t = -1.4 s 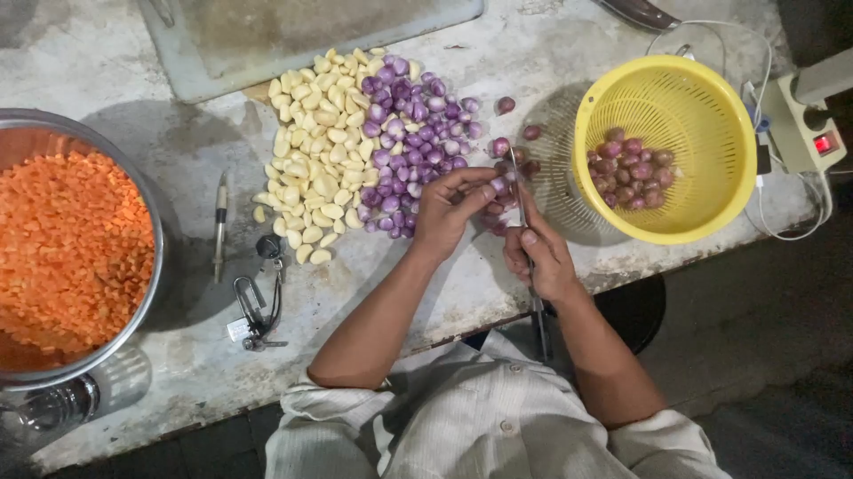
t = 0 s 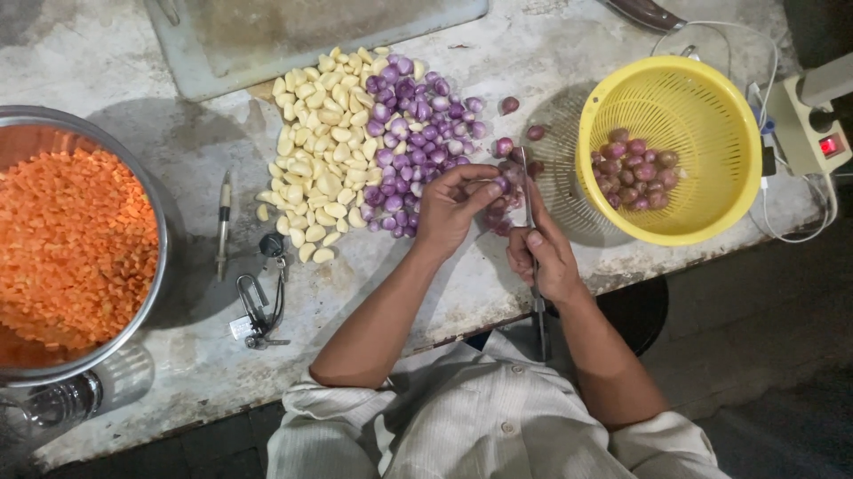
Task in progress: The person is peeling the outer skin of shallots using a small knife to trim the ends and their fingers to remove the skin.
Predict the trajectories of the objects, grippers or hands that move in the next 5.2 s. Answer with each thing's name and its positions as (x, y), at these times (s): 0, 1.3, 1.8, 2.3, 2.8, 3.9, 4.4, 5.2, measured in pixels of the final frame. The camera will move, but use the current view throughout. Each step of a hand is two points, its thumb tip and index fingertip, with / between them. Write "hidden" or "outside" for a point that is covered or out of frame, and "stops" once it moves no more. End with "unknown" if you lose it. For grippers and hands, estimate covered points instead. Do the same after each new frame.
right hand: (536, 232)/(530, 182) (535, 227)/(522, 199) (523, 235)/(523, 186) (524, 231)/(526, 189) (540, 229)/(534, 190) (542, 227)/(531, 186) (544, 225)/(541, 183) (543, 224)/(543, 181)

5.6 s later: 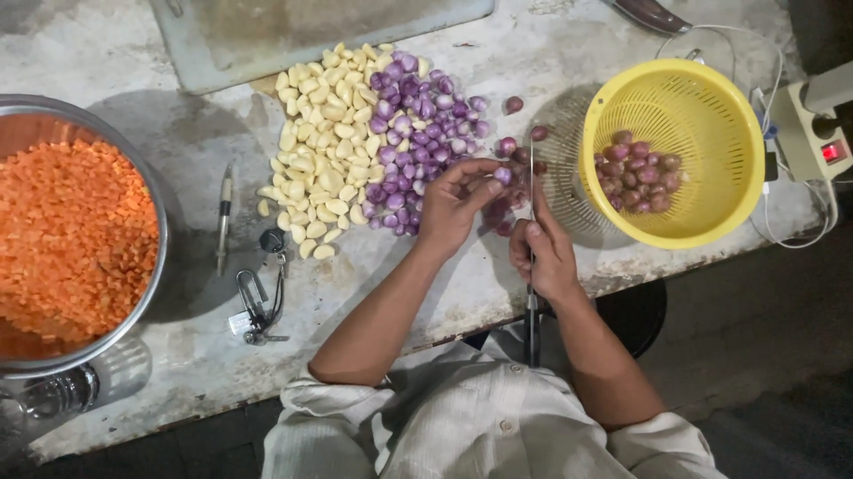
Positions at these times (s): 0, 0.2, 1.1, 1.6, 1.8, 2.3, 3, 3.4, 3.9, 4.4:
right hand: (537, 224)/(536, 180) (528, 230)/(530, 184) (520, 232)/(522, 184) (520, 232)/(521, 183) (524, 230)/(523, 185) (535, 228)/(529, 182) (522, 231)/(522, 186) (526, 230)/(523, 187) (544, 222)/(544, 179) (526, 229)/(530, 184)

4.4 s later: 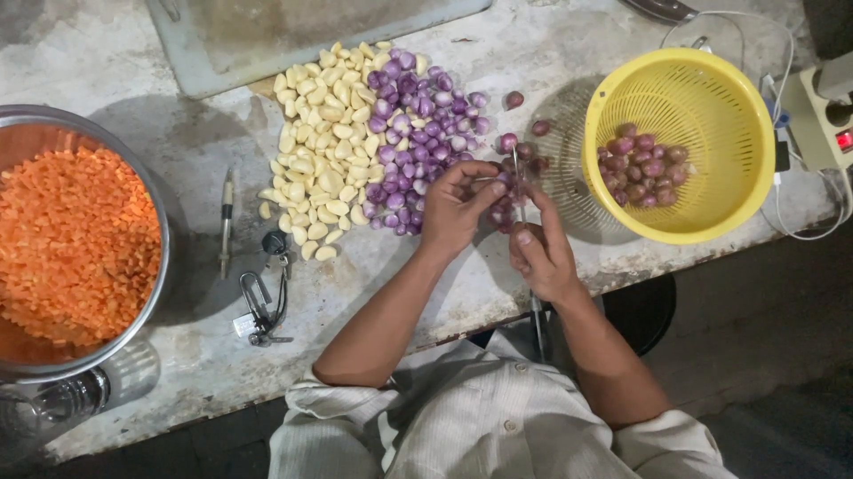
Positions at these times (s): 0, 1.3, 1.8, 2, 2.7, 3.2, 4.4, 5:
black-handled kitchen knife: (528, 250) (536, 252) (537, 251) (540, 251) (543, 252) (549, 242) (584, 290) (587, 323)
small reddish shallot: hidden hidden hidden hidden (514, 173) (522, 144) (577, 227) (572, 236)
left hand: (500, 188)/(495, 174) (503, 193)/(501, 176) (508, 197)/(501, 177) (497, 190)/(492, 168) (478, 173)/(490, 167) (510, 164)/(518, 154) (567, 247)/(576, 222) (571, 244)/(574, 226)
right hand: (527, 230)/(531, 185) (535, 226)/(524, 184) (539, 224)/(528, 184) (540, 223)/(532, 182) (548, 221)/(548, 195) (573, 197)/(539, 196) (597, 253)/(575, 217) (605, 278)/(582, 234)

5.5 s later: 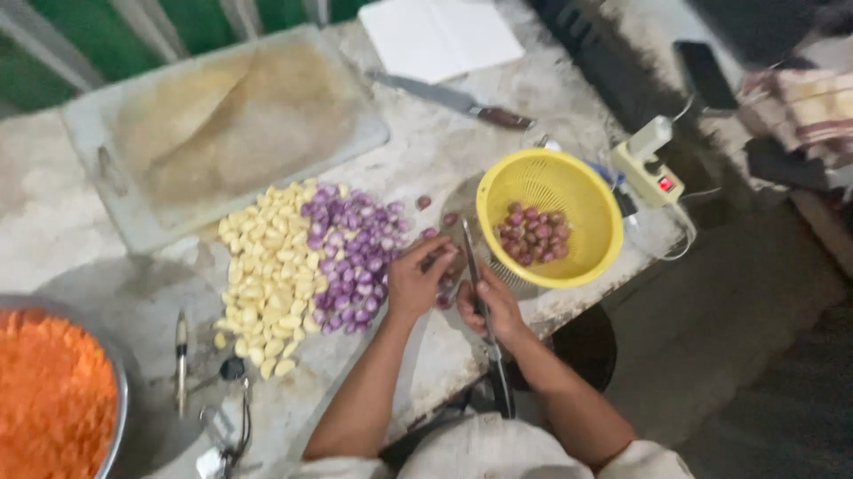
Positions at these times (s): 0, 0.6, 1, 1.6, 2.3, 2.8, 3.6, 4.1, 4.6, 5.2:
black-handled kitchen knife: (486, 318) (482, 278) (463, 310) (470, 312) (464, 304) (453, 304) stops
small reddish shallot: (452, 247) (457, 217) (424, 247) (430, 254) (417, 244) (418, 244) (421, 250) (428, 253) (426, 253) (417, 245)
left hand: (454, 256)/(449, 242) (462, 226)/(453, 208) (429, 253)/(420, 239) (429, 261)/(425, 250) (415, 249)/(412, 232) (417, 252)/(413, 237) (424, 257)/(419, 245) (431, 260)/(426, 249) (430, 259)/(422, 244) (412, 252)/(412, 237)
right hand: (485, 281)/(465, 251) (480, 250)/(468, 216) (455, 276)/(441, 245) (459, 279)/(447, 252) (460, 268)/(447, 241) (449, 277)/(441, 244) (446, 284)/(435, 251) (450, 283)/(441, 250) (450, 281)/(439, 252) (453, 275)/(441, 247)

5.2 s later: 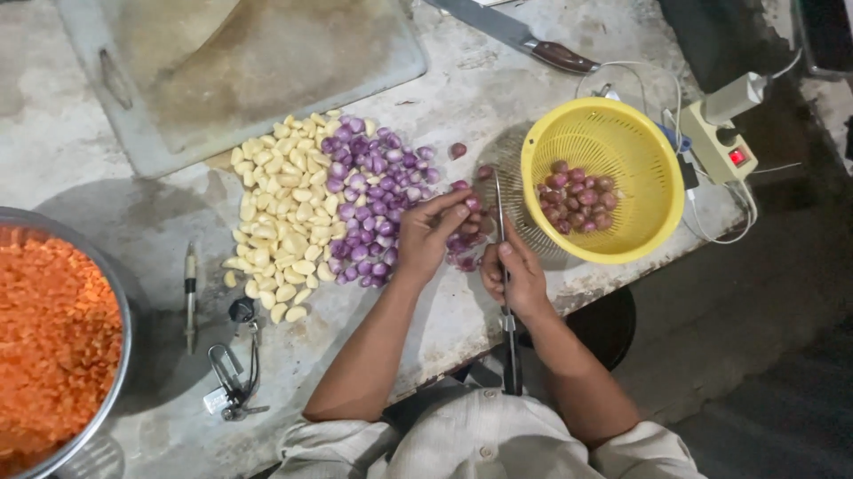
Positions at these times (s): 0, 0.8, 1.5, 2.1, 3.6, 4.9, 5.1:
right hand: (507, 244)/(498, 208) (492, 257)/(488, 212) (503, 247)/(491, 212) (507, 242)/(496, 205) (502, 250)/(486, 214) (491, 253)/(487, 212) (495, 250)/(488, 211)

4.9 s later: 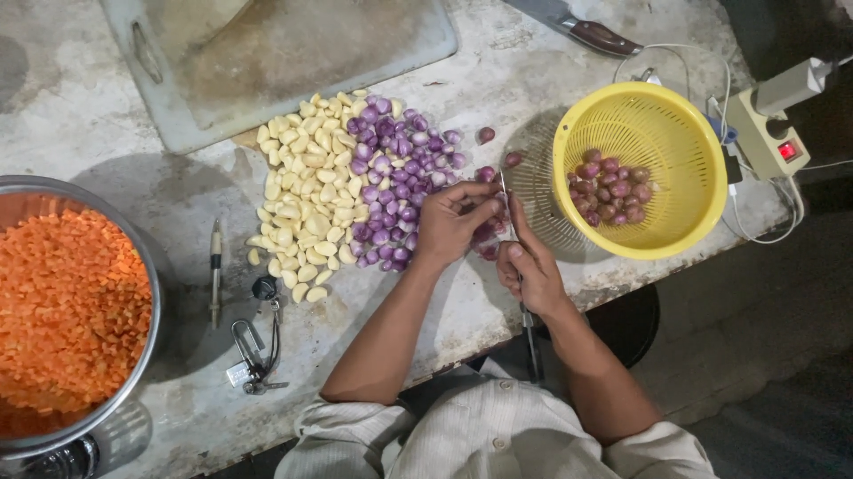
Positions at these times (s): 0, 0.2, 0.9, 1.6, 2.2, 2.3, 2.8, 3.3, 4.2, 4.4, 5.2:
right hand: (515, 245)/(513, 201) (519, 242)/(514, 201) (520, 244)/(515, 200) (523, 242)/(515, 202) (531, 238)/(522, 198) (531, 237)/(523, 197) (512, 247)/(511, 201) (514, 243)/(509, 202) (513, 247)/(514, 201) (511, 246)/(513, 201) (518, 244)/(515, 199)

